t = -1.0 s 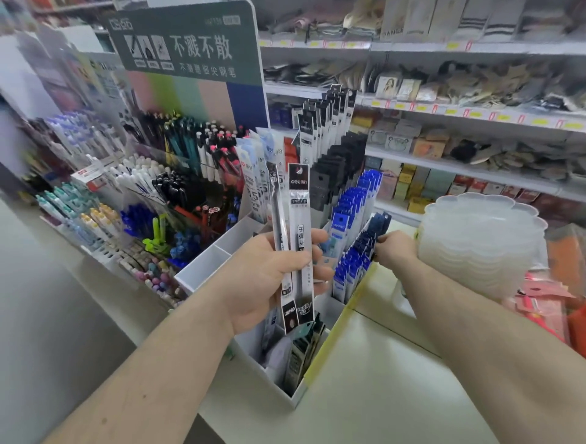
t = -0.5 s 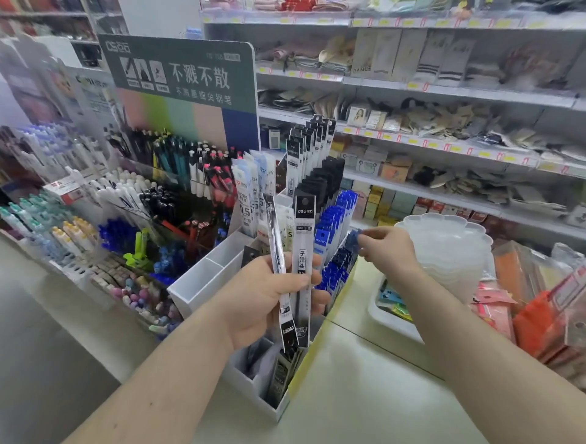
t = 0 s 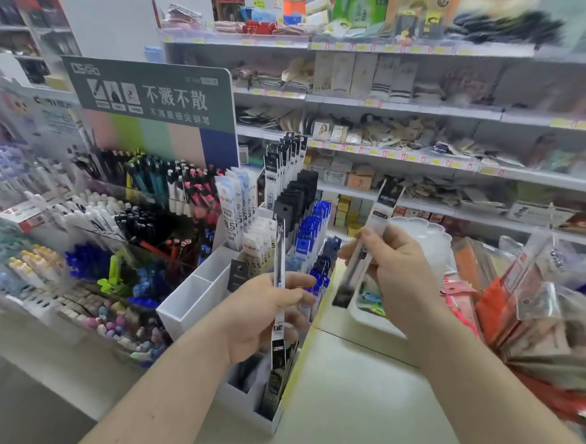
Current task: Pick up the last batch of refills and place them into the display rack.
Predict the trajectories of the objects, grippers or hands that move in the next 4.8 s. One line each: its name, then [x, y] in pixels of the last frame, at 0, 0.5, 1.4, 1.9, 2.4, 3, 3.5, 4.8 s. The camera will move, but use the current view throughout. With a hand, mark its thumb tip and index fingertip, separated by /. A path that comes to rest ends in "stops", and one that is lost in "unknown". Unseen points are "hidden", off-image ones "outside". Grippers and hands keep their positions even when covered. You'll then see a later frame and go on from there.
black-and-white pen refill packet: [368, 243] [312, 269] [318, 237] [299, 245] [304, 232] [295, 151] [282, 164] [274, 187]
black-and-white pen refill packet: [279, 293] [265, 328] [289, 240] [291, 255] [298, 235] [292, 149] [279, 163] [272, 187]
left hand: [303, 294]/[319, 285] [320, 290]/[321, 312] [293, 256]/[310, 258] [289, 270]/[302, 281] [286, 256]/[297, 257] [265, 190]/[253, 164] [248, 195]/[240, 175] [252, 191]/[243, 185]
right hand: [361, 230]/[352, 236] [319, 287]/[312, 288] [311, 233]/[306, 230] [291, 247]/[300, 245] [294, 240]/[292, 244] [291, 153]/[289, 156] [279, 165]/[286, 178] [271, 158]/[257, 176]

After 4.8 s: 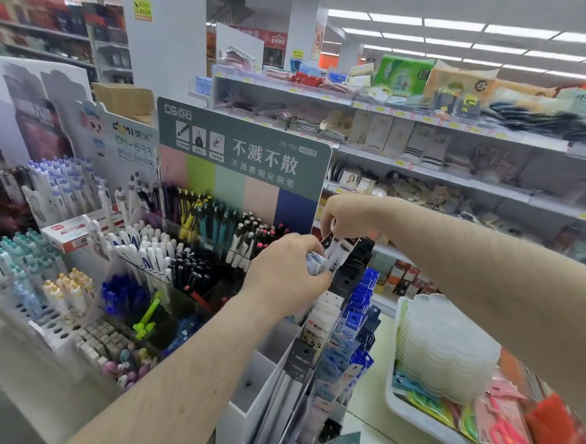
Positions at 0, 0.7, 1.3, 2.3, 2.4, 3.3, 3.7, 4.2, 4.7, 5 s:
left hand: [330, 266]/[324, 259] [333, 267]/[326, 259] [329, 265]/[324, 259] [325, 290]/[293, 234] [331, 285]/[298, 228] [347, 289]/[342, 227] [350, 294]/[345, 247] [352, 350]/[355, 300] [341, 364]/[352, 297] [353, 394]/[360, 360]
right hand: [339, 225]/[320, 239] [347, 211]/[346, 216] [350, 229]/[343, 218] [329, 271]/[320, 220] [334, 270]/[320, 203] [382, 230]/[360, 174] [395, 251]/[392, 209] [374, 279]/[359, 230] [384, 302]/[370, 250] [358, 396]/[330, 330]

